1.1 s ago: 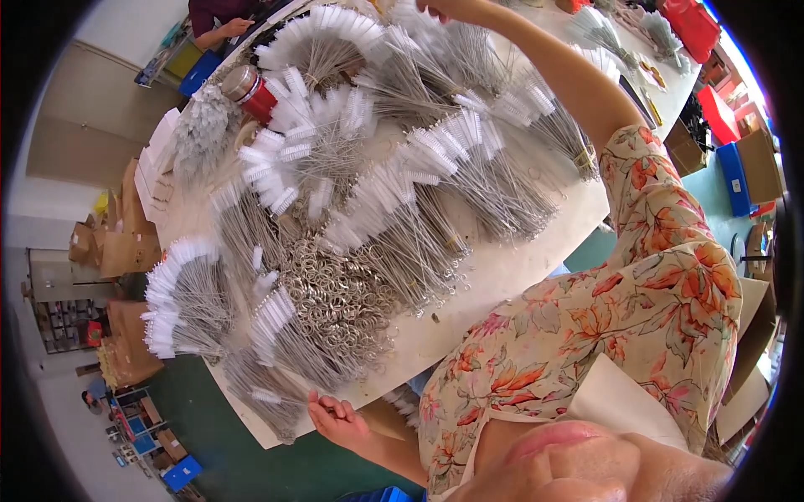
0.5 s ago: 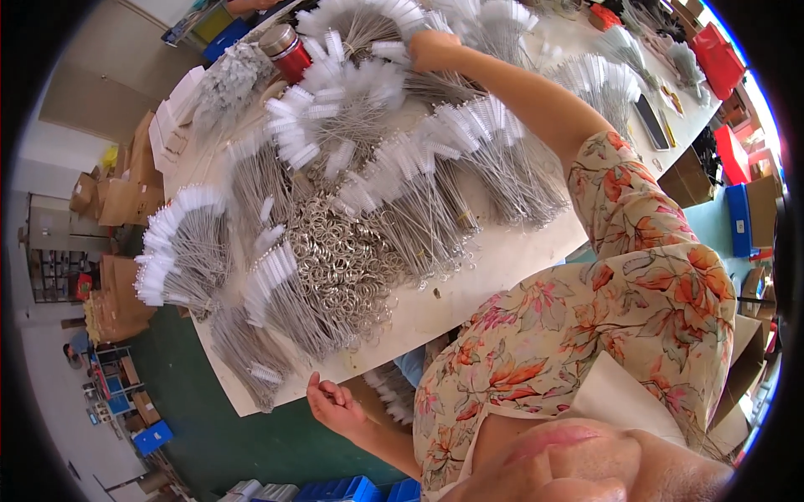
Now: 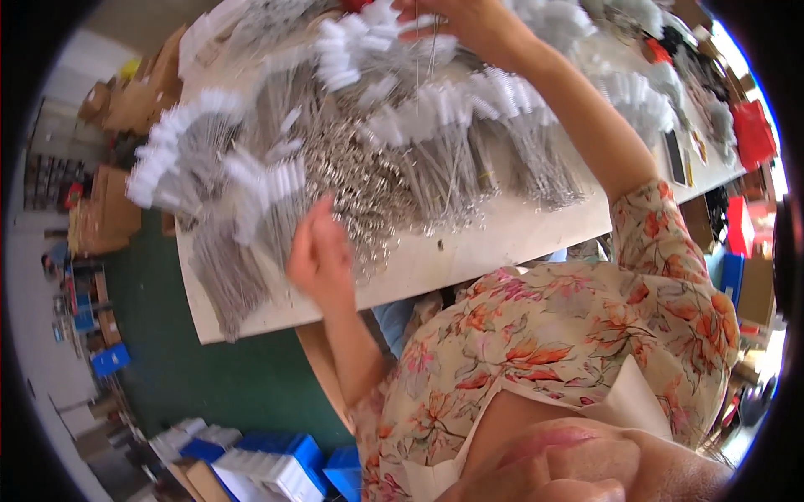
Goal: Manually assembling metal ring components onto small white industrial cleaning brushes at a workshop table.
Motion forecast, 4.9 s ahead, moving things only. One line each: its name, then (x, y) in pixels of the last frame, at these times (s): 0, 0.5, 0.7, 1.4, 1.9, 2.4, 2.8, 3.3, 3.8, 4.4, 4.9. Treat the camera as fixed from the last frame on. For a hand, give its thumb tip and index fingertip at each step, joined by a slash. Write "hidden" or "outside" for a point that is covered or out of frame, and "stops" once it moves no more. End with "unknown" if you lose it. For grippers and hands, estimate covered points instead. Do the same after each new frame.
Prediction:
small bunch of white wire brushes: (427, 53) (413, 254) (437, 246) (526, 259) (526, 199) (458, 198) (477, 194) (469, 188) (427, 208) (478, 232) (468, 231)
metal ring: hidden hidden hidden hidden hidden (396, 188) (399, 218) (389, 231) (388, 219) (395, 250) (416, 264)
left hand: (322, 220)/(326, 201) (407, 193)/(399, 190) (425, 217)/(410, 197) (463, 254)/(458, 236) (401, 159)/(397, 154) (380, 188)/(387, 184) (392, 215)/(389, 200) (394, 241)/(384, 213) (386, 232)/(373, 205) (321, 236)/(321, 220) (225, 256)/(217, 264)
right hand: outside/(405, 1) (407, 157)/(393, 165) (422, 144)/(407, 156) (481, 251)/(487, 264) (464, 240)/(468, 238) (417, 210)/(412, 205) (420, 248)/(416, 238) (416, 255)/(413, 243) (396, 218)/(393, 222) (420, 251)/(409, 248) (444, 217)/(441, 209)

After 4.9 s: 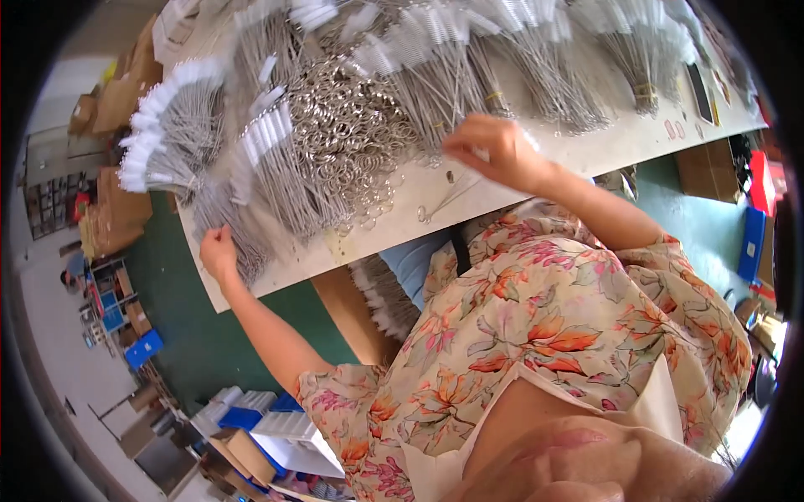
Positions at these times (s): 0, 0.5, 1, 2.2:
left hand: (229, 224)/(222, 232) (219, 221)/(215, 223) (259, 187)/(255, 188) (240, 199)/(248, 189)
right hand: (455, 155)/(450, 146) (422, 63)/(426, 56) (539, 3)/(530, 2) (680, 40)/(681, 40)

